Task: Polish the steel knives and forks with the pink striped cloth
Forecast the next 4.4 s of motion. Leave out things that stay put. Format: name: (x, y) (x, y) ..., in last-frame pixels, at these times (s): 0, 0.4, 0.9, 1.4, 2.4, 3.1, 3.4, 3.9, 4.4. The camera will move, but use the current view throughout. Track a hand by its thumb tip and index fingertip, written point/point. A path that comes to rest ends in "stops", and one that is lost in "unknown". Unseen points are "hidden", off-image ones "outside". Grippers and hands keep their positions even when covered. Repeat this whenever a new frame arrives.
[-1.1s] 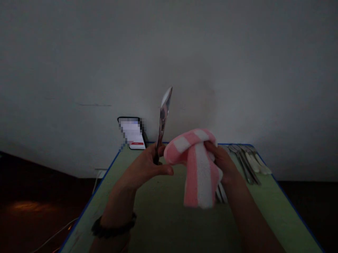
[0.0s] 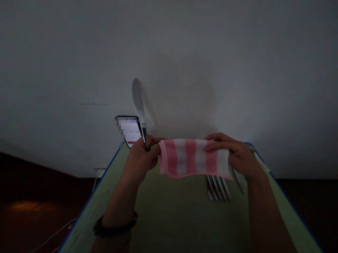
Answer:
steel table knife: (142, 122) (147, 128) (151, 129) (154, 128) (177, 134) (189, 149) (187, 145) (186, 145) (188, 153)
pink and white striped cloth: (194, 157) (194, 155) (195, 154) (198, 154) (179, 170) (211, 159) (213, 148) (208, 144) (204, 141)
left hand: (166, 147)/(151, 147) (166, 143)/(153, 148) (165, 143)/(157, 149) (175, 153)/(159, 152) (176, 159)/(172, 162) (179, 156)/(182, 167) (181, 153)/(183, 164) (181, 153)/(184, 162) (186, 156)/(187, 169)
right hand: (219, 152)/(207, 153) (218, 148)/(207, 143) (217, 147)/(210, 143) (217, 152)/(212, 136) (187, 179)/(181, 163) (213, 143)/(210, 139) (224, 132)/(215, 137) unknown

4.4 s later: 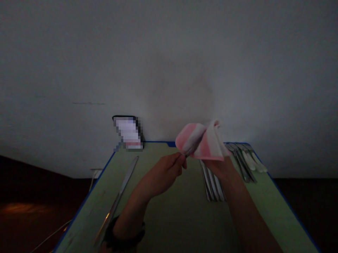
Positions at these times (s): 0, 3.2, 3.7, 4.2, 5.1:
steel table knife: (186, 154) (183, 179) (180, 184) (179, 183) (185, 181)
pink and white striped cloth: (202, 141) (188, 158) (181, 160) (181, 164) (193, 159)
left hand: (184, 157)/(185, 170) (180, 195)/(179, 203) (179, 193)/(179, 202) (177, 192)/(176, 199) (180, 195)/(183, 199)
right hand: (208, 136)/(199, 132) (197, 154)/(189, 155) (197, 154)/(187, 151) (190, 159)/(183, 166) (206, 154)/(193, 153)

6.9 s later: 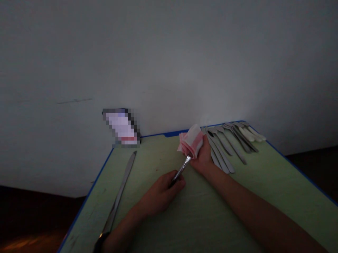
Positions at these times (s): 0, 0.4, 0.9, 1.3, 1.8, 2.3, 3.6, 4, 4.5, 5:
steel table knife: (187, 160) (187, 161) (186, 160) (187, 162) (186, 161) (186, 162) (181, 162) (187, 164) (184, 164) (180, 150)
pink and white striped cloth: (191, 141) (191, 142) (190, 141) (191, 141) (190, 142) (190, 141) hidden (184, 143) (180, 146) (169, 158)
left hand: (184, 181)/(181, 188) (184, 182)/(181, 188) (185, 179)/(183, 186) (185, 182)/(182, 187) (184, 180)/(181, 188) (184, 182)/(181, 188) (176, 170)/(178, 184) (186, 201)/(193, 183) (186, 192)/(188, 198) (180, 174)/(181, 186)

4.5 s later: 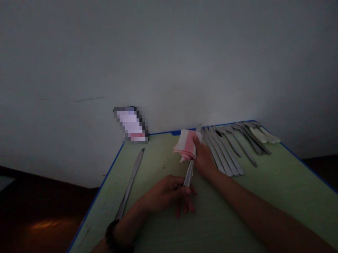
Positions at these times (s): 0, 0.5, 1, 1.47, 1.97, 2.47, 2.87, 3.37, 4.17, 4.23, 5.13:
steel table knife: (191, 163) (187, 149) (185, 149) (186, 170) (186, 167) (184, 166) (184, 169) (190, 171) (185, 169) (185, 168) (192, 174)
pink and white striped cloth: (187, 145) (176, 156) (174, 160) (181, 150) (185, 146) (183, 146) (181, 149) (189, 142) (183, 149) (182, 150) (184, 147)
left hand: (193, 191)/(194, 197) (187, 173)/(187, 184) (187, 173)/(186, 189) (193, 196)/(186, 215) (189, 177)/(184, 197) (187, 174)/(187, 189) (189, 176)/(185, 196) (193, 185)/(187, 211) (189, 176)/(185, 195) (188, 175)/(184, 194) (194, 189)/(188, 202)
right hand: (195, 138)/(191, 150) (181, 150)/(182, 157) (181, 151)/(183, 163) (189, 144)/(189, 156) (194, 140)/(189, 151) (194, 138)/(192, 154) (188, 142)/(190, 158) (197, 136)/(194, 150) (189, 142)/(188, 152) (187, 143)/(188, 153) unknown

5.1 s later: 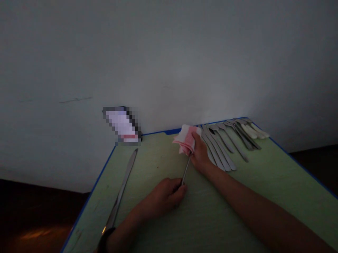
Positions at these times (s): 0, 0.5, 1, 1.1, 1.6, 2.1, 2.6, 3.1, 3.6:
steel table knife: (185, 173) (182, 170) (184, 175) (180, 173) (184, 181) (182, 178) (174, 174) (175, 174) (182, 180)
pink and white striped cloth: (177, 147) (178, 145) (180, 142) (175, 147) (180, 142) (186, 136) (187, 133) (173, 147) (181, 139)
left hand: (187, 187)/(182, 200) (187, 181)/(187, 182) (187, 188)/(184, 200) (184, 178)/(182, 193) (189, 192)/(178, 206) (184, 186)/(178, 202) (176, 176)/(173, 193) (179, 175)/(176, 192) (188, 187)/(180, 203)

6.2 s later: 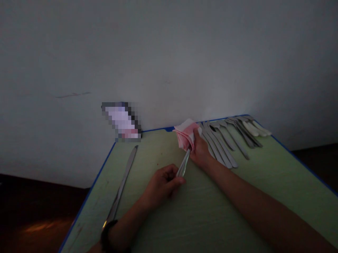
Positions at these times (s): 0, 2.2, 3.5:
steel table knife: (188, 153) (188, 152) (184, 142)
pink and white striped cloth: (186, 134) hidden (176, 144)
left hand: (186, 181)/(178, 183) (186, 178)/(187, 182) (182, 171)/(183, 174)

